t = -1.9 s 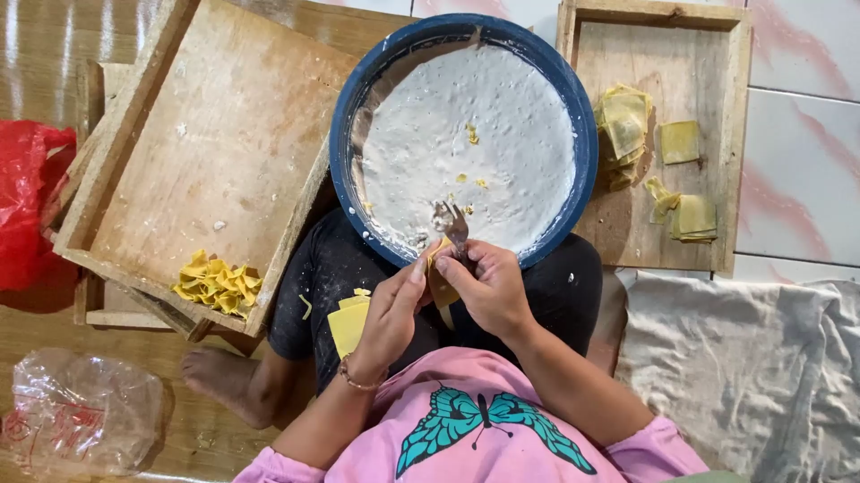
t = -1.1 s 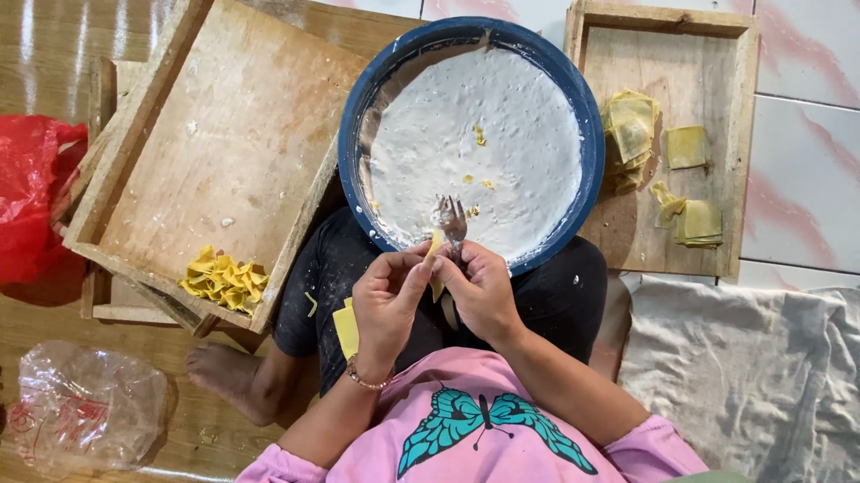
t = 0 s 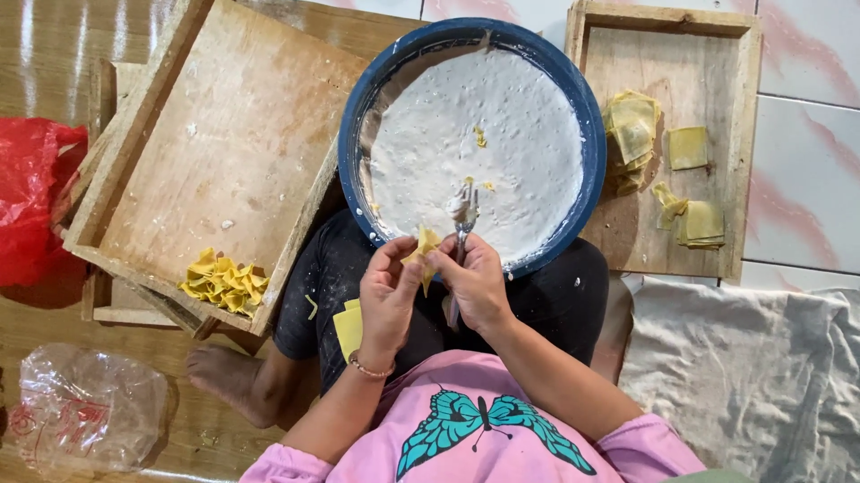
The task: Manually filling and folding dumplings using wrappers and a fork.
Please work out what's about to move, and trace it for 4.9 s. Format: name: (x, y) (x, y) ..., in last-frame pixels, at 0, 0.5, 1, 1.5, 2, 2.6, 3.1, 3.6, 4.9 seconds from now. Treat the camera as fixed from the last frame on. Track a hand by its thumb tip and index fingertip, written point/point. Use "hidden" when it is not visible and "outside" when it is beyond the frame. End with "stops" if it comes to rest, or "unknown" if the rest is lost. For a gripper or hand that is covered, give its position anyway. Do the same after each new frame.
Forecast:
metal fork: (461, 247) (462, 242) (460, 243) (462, 246) (485, 238) (483, 250) (484, 265) (453, 253) (509, 246)
yellow dumpling wrapper: (425, 254) (429, 265) (428, 267) (432, 270) (414, 254) (367, 253) (359, 244) (416, 238) (457, 253)
left hand: (419, 259)/(410, 241) (416, 251)/(421, 254) (415, 250)/(415, 255) (421, 254)/(422, 259) (378, 241)/(398, 241) (348, 250)/(348, 246) (338, 246)/(336, 243) (382, 230)/(403, 223) (459, 303)/(449, 231)
right hand: (429, 252)/(440, 253) (429, 244)/(431, 245) (437, 249)/(435, 250) (434, 247)/(431, 246) (476, 245)/(465, 266) (489, 238)/(488, 259) (477, 267)/(476, 273) (450, 260)/(446, 250) (484, 245)/(483, 244)

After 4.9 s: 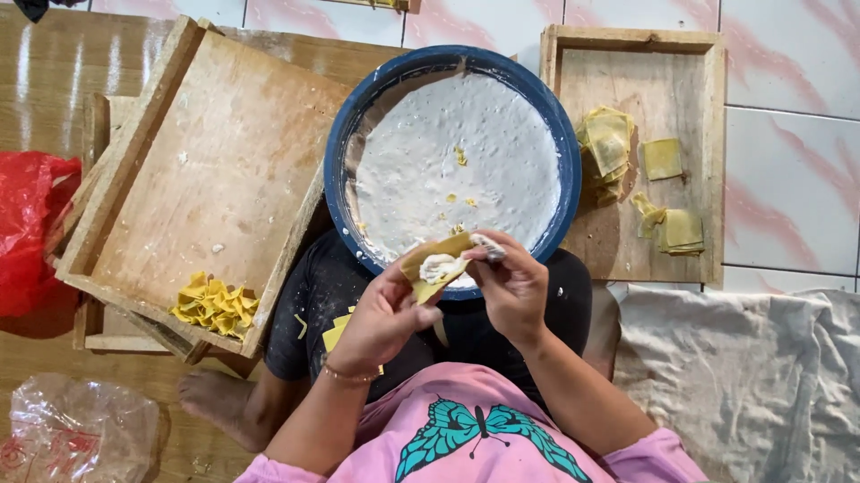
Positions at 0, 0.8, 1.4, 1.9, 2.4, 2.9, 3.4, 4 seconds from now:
metal fork: (489, 258) (502, 296) (507, 256) (517, 243) (496, 244) (485, 253) (490, 266) (498, 273)
yellow dumpling wrapper: (437, 266) (453, 291) (460, 291) (351, 268) (251, 283) (260, 290) stops
left hand: (442, 315)/(432, 246) (441, 284)/(448, 278) (442, 295)/(480, 271) (354, 274)/(358, 270) (255, 283)/(252, 280) (260, 298)/(259, 286) (382, 367)/(380, 359) (327, 332)/(332, 342)
right hand: (465, 258)/(463, 257) (463, 290)/(489, 274) (465, 277)/(480, 262) (489, 262)/(500, 242) (481, 264)/(484, 247) (488, 264)/(481, 255) (497, 268)/(493, 276) (498, 279)/(501, 285)

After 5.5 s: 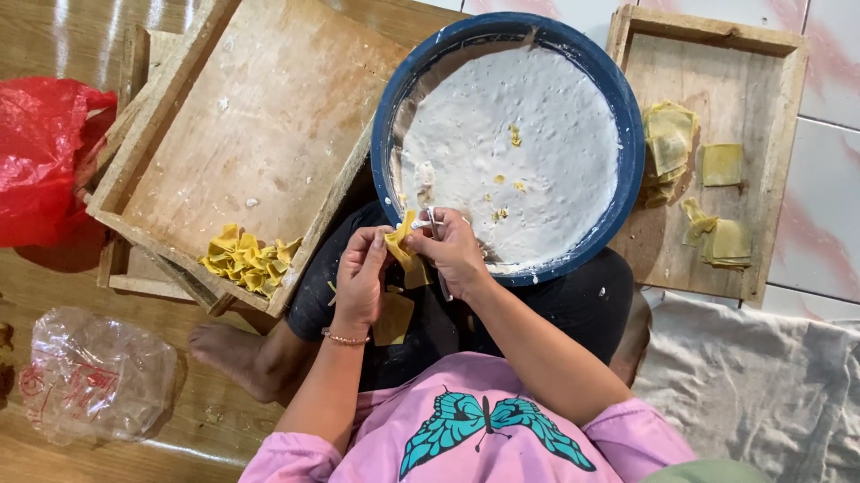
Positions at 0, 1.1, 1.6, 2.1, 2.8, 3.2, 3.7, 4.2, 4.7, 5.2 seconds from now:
metal fork: (435, 232) (435, 238) (432, 232) (414, 234) (431, 230) (437, 232) (428, 232) (377, 248) (411, 241) (445, 227)
yellow dumpling wrapper: (402, 247) (343, 242) (382, 249) (388, 247) (381, 238) (345, 242) (331, 242) (360, 249) (347, 248) (395, 226)
yellow dumpling wrapper: (413, 268) (382, 253) (391, 261) (396, 265) (405, 257) (392, 243) (391, 248) (391, 248) (390, 249) (401, 250)
left hand: (374, 236)/(386, 234) (318, 237)/(325, 225) (370, 234)/(368, 226) (363, 237)/(368, 245) (351, 242)/(350, 248) (315, 246)/(320, 240) (305, 246)/(313, 229) (369, 254)/(375, 244) (318, 246)/(330, 235) (359, 216)/(386, 208)
right hand: (404, 237)/(420, 219) (418, 253)/(431, 244) (414, 242)/(420, 240) (391, 244)/(402, 249) (416, 235)/(418, 236) (424, 237)/(428, 238) (412, 238)/(417, 236) (367, 257)/(364, 252) (401, 249)/(397, 245) (445, 242)/(435, 226)

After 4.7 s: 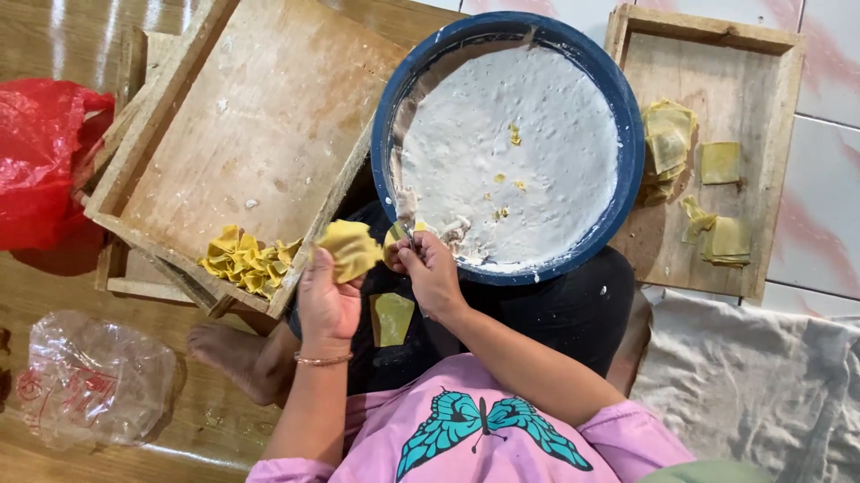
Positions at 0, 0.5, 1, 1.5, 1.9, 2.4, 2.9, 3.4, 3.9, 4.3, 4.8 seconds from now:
metal fork: (413, 241) (447, 227) (496, 245) (511, 236) (540, 224) (538, 225) (543, 245) (537, 238) (531, 238) (533, 218) (527, 224)
yellow dumpling wrapper: (348, 250) (398, 227) (451, 227) (463, 234) (447, 223) (495, 230) (515, 248) (510, 240) (484, 248) (275, 248) (275, 250)
left hand: (319, 247)/(332, 237) (361, 217)/(387, 209) (418, 220)/(438, 210) (431, 210)/(454, 215) (409, 202)/(434, 204) (486, 266)/(484, 215) (492, 251)/(498, 233) (489, 239)/(488, 230) (486, 256)/(485, 234) (273, 243)/(266, 244) (276, 247)/(271, 241)
right hand: (402, 250)/(398, 246) (446, 242)/(437, 227) (499, 252)/(486, 237) (513, 234)/(505, 244) (540, 226)/(534, 226) (514, 232)/(512, 229) (513, 249)/(515, 236) (512, 237)/(514, 215) (509, 237)/(514, 215) (516, 230)/(515, 218) (512, 234)/(510, 224)

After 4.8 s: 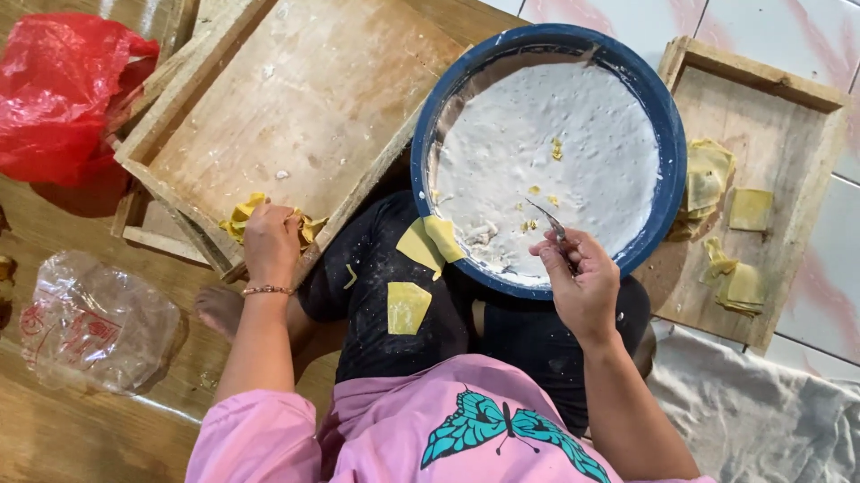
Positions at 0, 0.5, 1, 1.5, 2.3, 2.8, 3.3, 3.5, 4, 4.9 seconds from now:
metal fork: (562, 239) (538, 253) (502, 249) (474, 250) (541, 255) (546, 266) (539, 267) (519, 258) (543, 272) (579, 281)
yellow dumpling wrapper: (418, 247) (434, 249) (421, 250) (463, 277) (420, 248) (426, 242) (436, 237) (469, 245) (458, 227) (555, 273)
left hand: (298, 220)/(294, 213) (426, 259)/(423, 250) (398, 229)/(402, 243) (446, 255)/(452, 264) (379, 237)/(395, 225) (386, 232)/(403, 222) (408, 235)/(414, 222) (431, 229)/(446, 221) (413, 211)/(432, 203) (502, 266)/(507, 251)
right hand: (544, 246)/(544, 236) (546, 260)/(541, 251) (498, 260)/(496, 254) (449, 261)/(457, 257) (545, 259)/(533, 253) (554, 272)/(550, 282) (540, 269)/(529, 266) (521, 267)/(518, 258) (547, 272)/(542, 264) (553, 265)/(551, 263)

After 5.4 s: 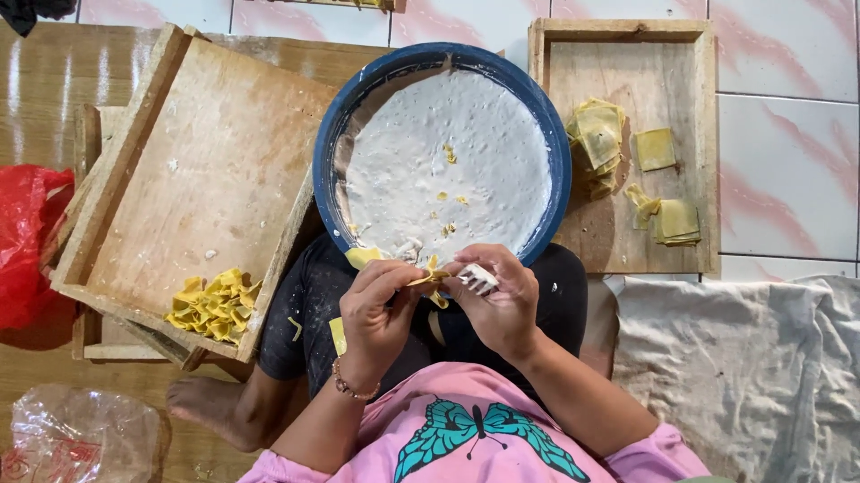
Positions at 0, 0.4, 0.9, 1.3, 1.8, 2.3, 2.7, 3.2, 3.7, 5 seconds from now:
metal fork: (484, 280) (471, 253) (478, 250) (488, 248) (489, 252) (485, 263) (483, 267) (438, 271) (433, 277) (463, 258)
yellow dumpling wrapper: (431, 279) (432, 267) (391, 286) (200, 279) (217, 285) (204, 285) hidden hidden hidden hidden
yellow dumpling wrapper: (339, 335) (339, 335) (339, 335) (339, 335) (339, 335) (339, 335) (357, 315) (397, 296) (399, 302) (341, 292)
left hand: (425, 278)/(426, 274) (414, 274)/(422, 257) (393, 295)/(398, 289) (200, 280)/(200, 279) (221, 287)/(220, 286) (300, 310)/(306, 305) (359, 314)/(365, 314) (407, 304)/(393, 270) (378, 286)/(387, 288) (320, 282)/(338, 267)
right hand: (437, 278)/(459, 255) (440, 267)/(452, 249) (453, 264)/(458, 253) (467, 260)/(469, 251) (472, 266)/(472, 257) (496, 274)/(484, 262) (482, 277)/(480, 268) (410, 281)/(416, 286) (415, 283)/(417, 297) (471, 266)/(479, 275)

